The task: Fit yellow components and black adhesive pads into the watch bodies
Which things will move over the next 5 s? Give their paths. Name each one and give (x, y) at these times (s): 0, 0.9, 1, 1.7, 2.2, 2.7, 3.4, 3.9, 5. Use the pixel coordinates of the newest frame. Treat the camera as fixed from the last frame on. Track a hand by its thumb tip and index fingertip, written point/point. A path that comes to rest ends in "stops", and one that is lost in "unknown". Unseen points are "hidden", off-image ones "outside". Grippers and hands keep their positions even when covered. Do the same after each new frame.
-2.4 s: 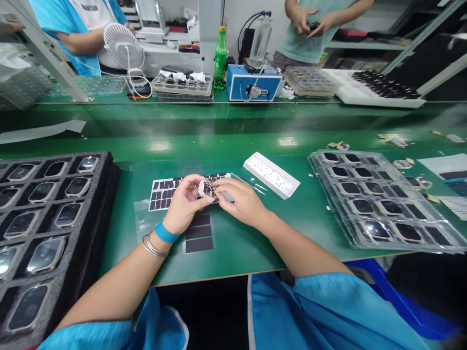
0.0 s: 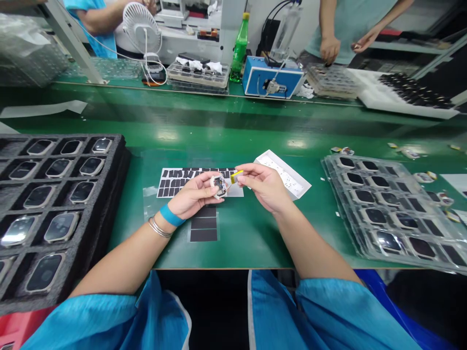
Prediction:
silver smartwatch body: (219, 186) (218, 195) (216, 193) (209, 179) (210, 182) (210, 182) (215, 188) (215, 190) (221, 194)
small yellow and silver battery: (236, 176) (219, 183) (218, 179) (205, 166) (207, 169) (206, 168) (213, 179) (214, 179) (220, 186)
left hand: (221, 190)/(221, 176) (226, 191)/(226, 186) (223, 189)/(223, 184) (211, 174)/(210, 170) (213, 175)/(211, 171) (213, 176)/(211, 172) (223, 185)/(222, 180) (222, 185)/(221, 181) (226, 190)/(227, 188)
right hand: (237, 180)/(236, 170) (223, 182)/(218, 177) (223, 180)/(220, 172) (228, 187)/(222, 189) (225, 188)/(222, 189) (228, 184)/(227, 187) (224, 185)/(233, 179) (219, 190)/(226, 186) (224, 185)/(218, 185)

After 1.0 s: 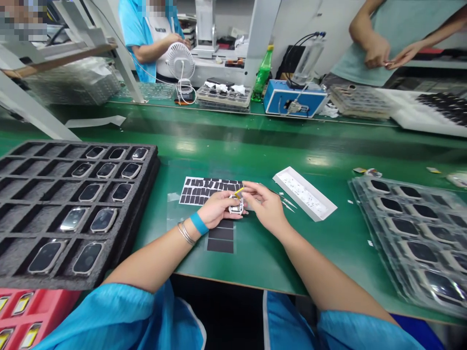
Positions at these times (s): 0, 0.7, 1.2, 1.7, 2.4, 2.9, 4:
silver smartwatch body: (236, 204) (229, 191) (229, 193) (229, 194) (235, 200) (235, 201) (240, 206)
small yellow and silver battery: (239, 192) (226, 178) (228, 180) (227, 180) (233, 190) (234, 191) (240, 198)
left hand: (242, 201)/(242, 197) (232, 186)/(231, 182) (233, 187)/(231, 183) (233, 188)/(232, 183) (242, 198)/(241, 192) (242, 198)/(240, 193) (246, 203)/(246, 201)
right hand: (244, 193)/(240, 185) (246, 200)/(240, 201) (242, 201)/(240, 201) (248, 197)/(246, 200) (244, 198)/(253, 193) (239, 202)/(246, 199) (245, 198)/(238, 197)

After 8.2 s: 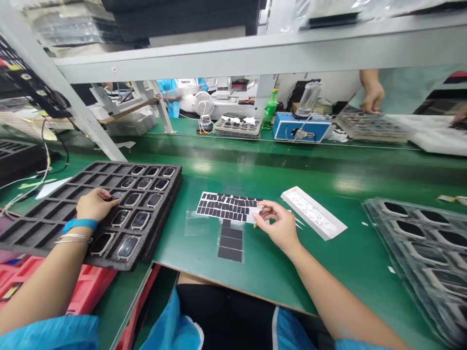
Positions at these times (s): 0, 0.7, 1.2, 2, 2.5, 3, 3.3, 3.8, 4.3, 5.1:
silver smartwatch body: (263, 212) (264, 212) (264, 206) (244, 206) (246, 209) (245, 208) (246, 207) (242, 205) (241, 203) (248, 219)
small yellow and silver battery: (255, 225) (257, 229) (258, 219) hidden hidden hidden hidden (247, 218) (260, 206) (253, 212)
left hand: (120, 201)/(109, 200) (121, 201)/(110, 201) (206, 207)/(204, 183) (247, 216)/(247, 197) (252, 223)/(245, 203) (252, 222)/(245, 202) (253, 220)/(244, 201) (245, 210)/(242, 197) (243, 208)/(242, 198) (253, 220)/(256, 214)
right hand: (255, 213)/(258, 205) (256, 216)/(258, 208) (258, 210)/(261, 200) (252, 211)/(249, 211) (253, 213)/(248, 214) (252, 214)/(247, 214) (254, 213)/(249, 215) (297, 194)/(297, 189) (254, 209)/(257, 203) (254, 215)/(251, 212)

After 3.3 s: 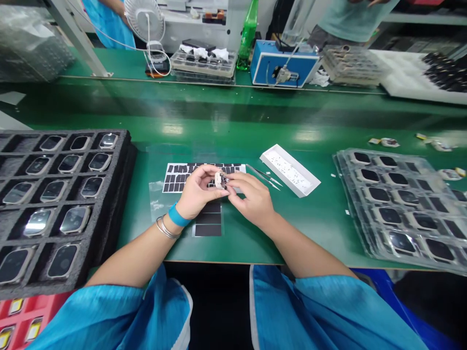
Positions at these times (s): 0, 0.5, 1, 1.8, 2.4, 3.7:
silver smartwatch body: (220, 180) (216, 179) (214, 175) (224, 192) (217, 186) (218, 185)
small yellow and silver battery: hidden (223, 193) (238, 176) (230, 183) (221, 171) (224, 170)
left hand: (230, 195)/(218, 172) (219, 185)/(215, 167) (217, 183)/(216, 167) (230, 193)/(233, 185) (222, 181)/(223, 177) (225, 180)/(226, 172)
right hand: (231, 185)/(225, 188) (280, 155)/(280, 148) (231, 181)/(234, 172) (231, 187)/(228, 183) (230, 174)/(226, 171) (223, 185)/(230, 184)

